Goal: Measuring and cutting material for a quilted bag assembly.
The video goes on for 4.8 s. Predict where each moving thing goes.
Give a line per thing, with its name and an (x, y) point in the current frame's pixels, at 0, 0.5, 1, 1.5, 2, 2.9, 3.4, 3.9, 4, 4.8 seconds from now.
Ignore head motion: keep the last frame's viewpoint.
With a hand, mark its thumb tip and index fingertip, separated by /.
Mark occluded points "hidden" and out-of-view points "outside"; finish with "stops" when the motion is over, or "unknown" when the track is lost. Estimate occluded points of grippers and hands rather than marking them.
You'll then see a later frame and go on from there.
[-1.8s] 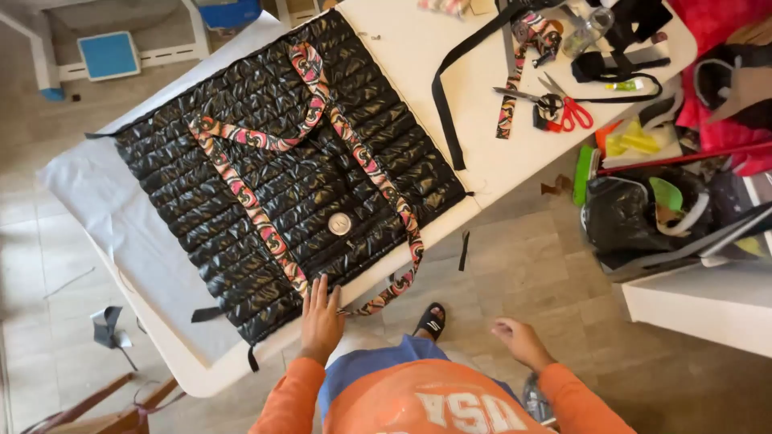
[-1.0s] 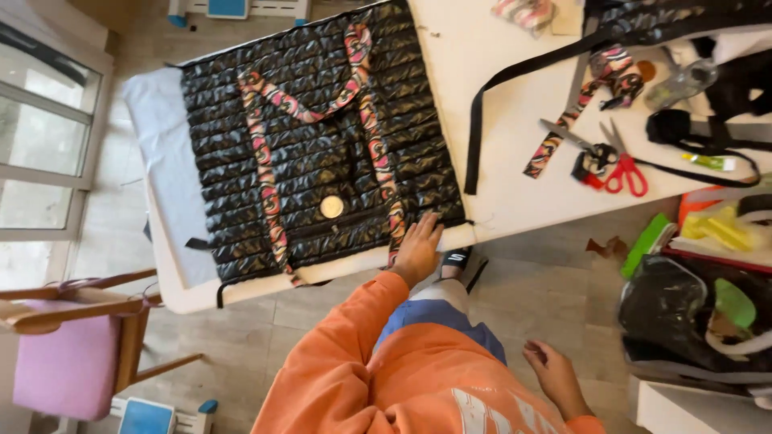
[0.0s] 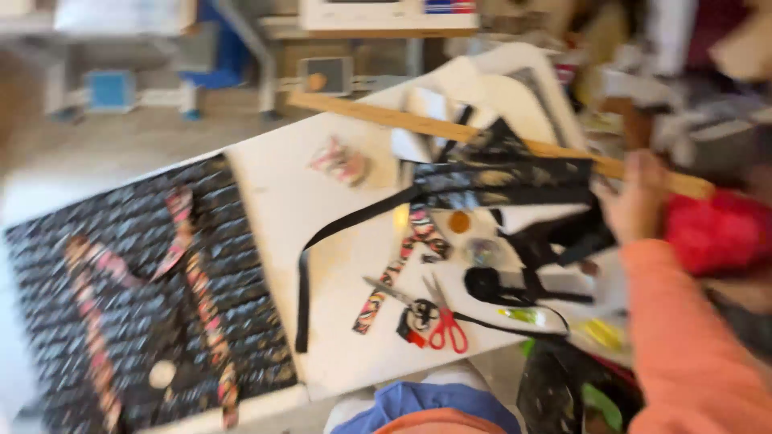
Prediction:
long wooden ruler: (501, 142) (407, 125) (321, 109) (228, 226) (199, 231) (168, 236) (177, 236) (157, 371) (167, 382) (171, 385)

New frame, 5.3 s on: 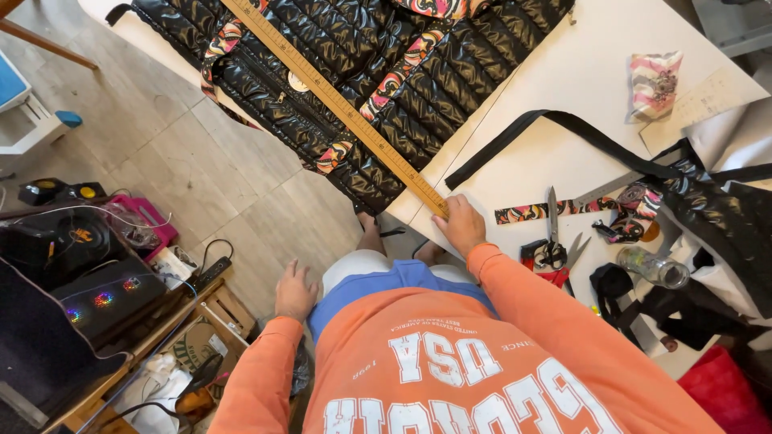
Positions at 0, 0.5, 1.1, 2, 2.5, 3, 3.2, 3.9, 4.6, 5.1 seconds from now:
long wooden ruler: (334, 100) (333, 101) (327, 96) (328, 95) (332, 99) (331, 98) (328, 94) (300, 115) (309, 123) (307, 124)
right hand: (433, 218)/(446, 205) (433, 219)/(447, 207) (432, 219)/(446, 209) (434, 219)/(447, 207) (434, 217)/(447, 207) (434, 217)/(447, 207) (432, 217)/(450, 208) (421, 234)/(434, 221) (423, 237)/(433, 225) (423, 238)/(434, 227)

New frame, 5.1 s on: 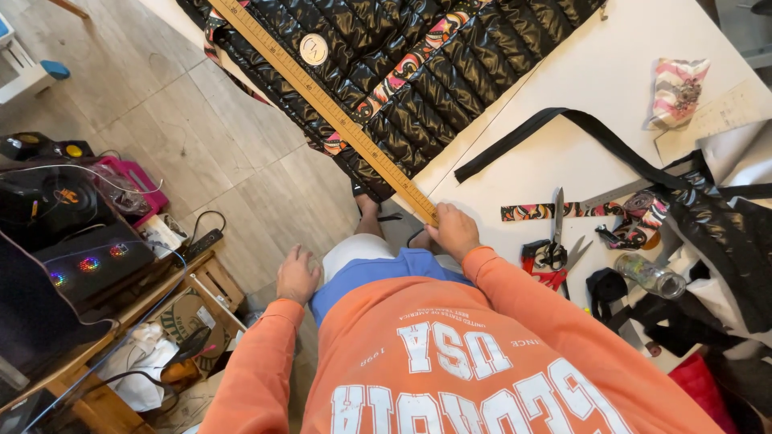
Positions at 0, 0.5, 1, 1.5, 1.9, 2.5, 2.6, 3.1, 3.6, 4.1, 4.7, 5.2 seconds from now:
long wooden ruler: (318, 99) (311, 92) (317, 96) (316, 93) (305, 84) (318, 98) (317, 97) (318, 98) (318, 98) (318, 98) (313, 91) (316, 83)
left hand: (317, 267)/(311, 255) (321, 266)/(314, 253) (319, 264)/(312, 252) (316, 258)/(309, 246) (314, 260)/(307, 248) (318, 262)/(311, 251) (318, 262)/(312, 251) (320, 264)/(314, 253) (318, 264)/(312, 253) (317, 264)/(311, 252) (314, 262)/(308, 250) (322, 252)/(315, 238)
right hand: (428, 229)/(440, 218) (424, 232)/(438, 218) (426, 233)/(439, 217) (424, 227)/(438, 216) (426, 229)/(438, 212) (427, 228)/(438, 211) (427, 228)/(438, 211) (427, 231)/(439, 215) (426, 231)/(439, 216) (426, 230)/(439, 215) (428, 228)/(441, 217) (444, 228)/(457, 211)

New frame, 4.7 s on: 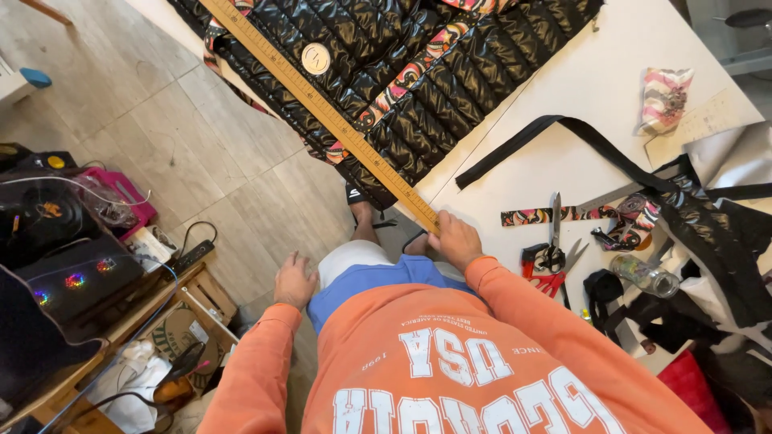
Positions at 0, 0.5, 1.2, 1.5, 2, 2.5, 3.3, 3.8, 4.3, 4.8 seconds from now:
long wooden ruler: (314, 102) (318, 95) (510, 25) outside outside outside stops
left hand: (315, 273)/(308, 261) (322, 262)/(315, 249) (413, 232)/(406, 207) (444, 184)/(440, 159) stops
right hand: (429, 236)/(442, 225) (446, 235)/(458, 218) (579, 189)/(592, 182) (586, 135)/(601, 123) (572, 88)/(589, 78) (574, 91)/(591, 77) (571, 92)/(588, 78) (576, 88)/(593, 74) stops

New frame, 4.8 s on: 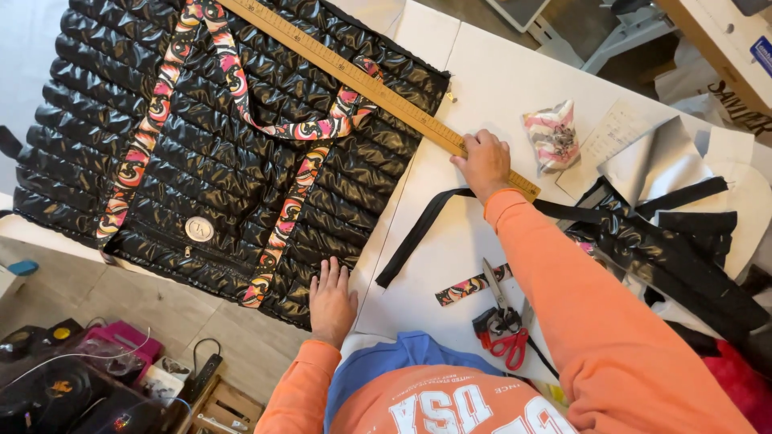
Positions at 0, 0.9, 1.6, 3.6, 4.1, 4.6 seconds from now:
long wooden ruler: (365, 86) (343, 75) (298, 54) (422, 168) (492, 222) (454, 263)
left hand: (355, 294)/(344, 267) (348, 291)/(342, 266) (355, 282)/(352, 270) outside unknown
right hand: (452, 159)/(465, 140) (446, 159)/(461, 148) (430, 163)/(444, 159) (496, 306)/(510, 289) (517, 356)/(536, 343) (449, 356)/(471, 350)

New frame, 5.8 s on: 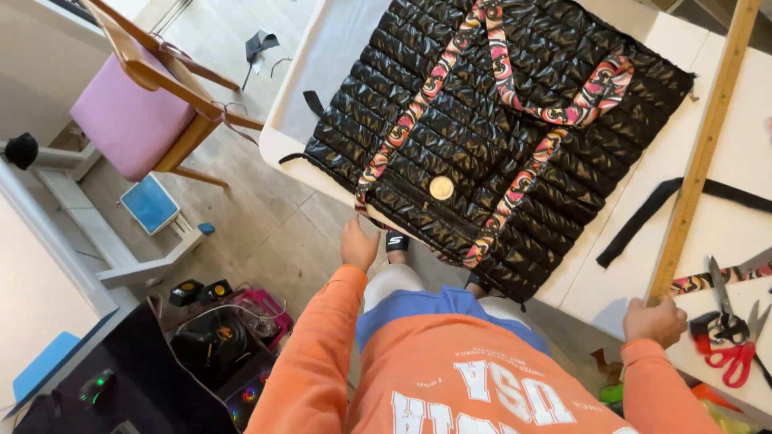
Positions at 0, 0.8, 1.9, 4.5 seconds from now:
long wooden ruler: (706, 139) (663, 201) stops
black quilted bag with patterned straps: (495, 127) (468, 123) (469, 123) (475, 64)
left hand: (378, 226)/(362, 214) (375, 206)/(361, 201) (381, 199)/(381, 192) outside
right hand: (637, 297)/(653, 299) (463, 306)/(468, 294) (387, 256)/(409, 228) unknown

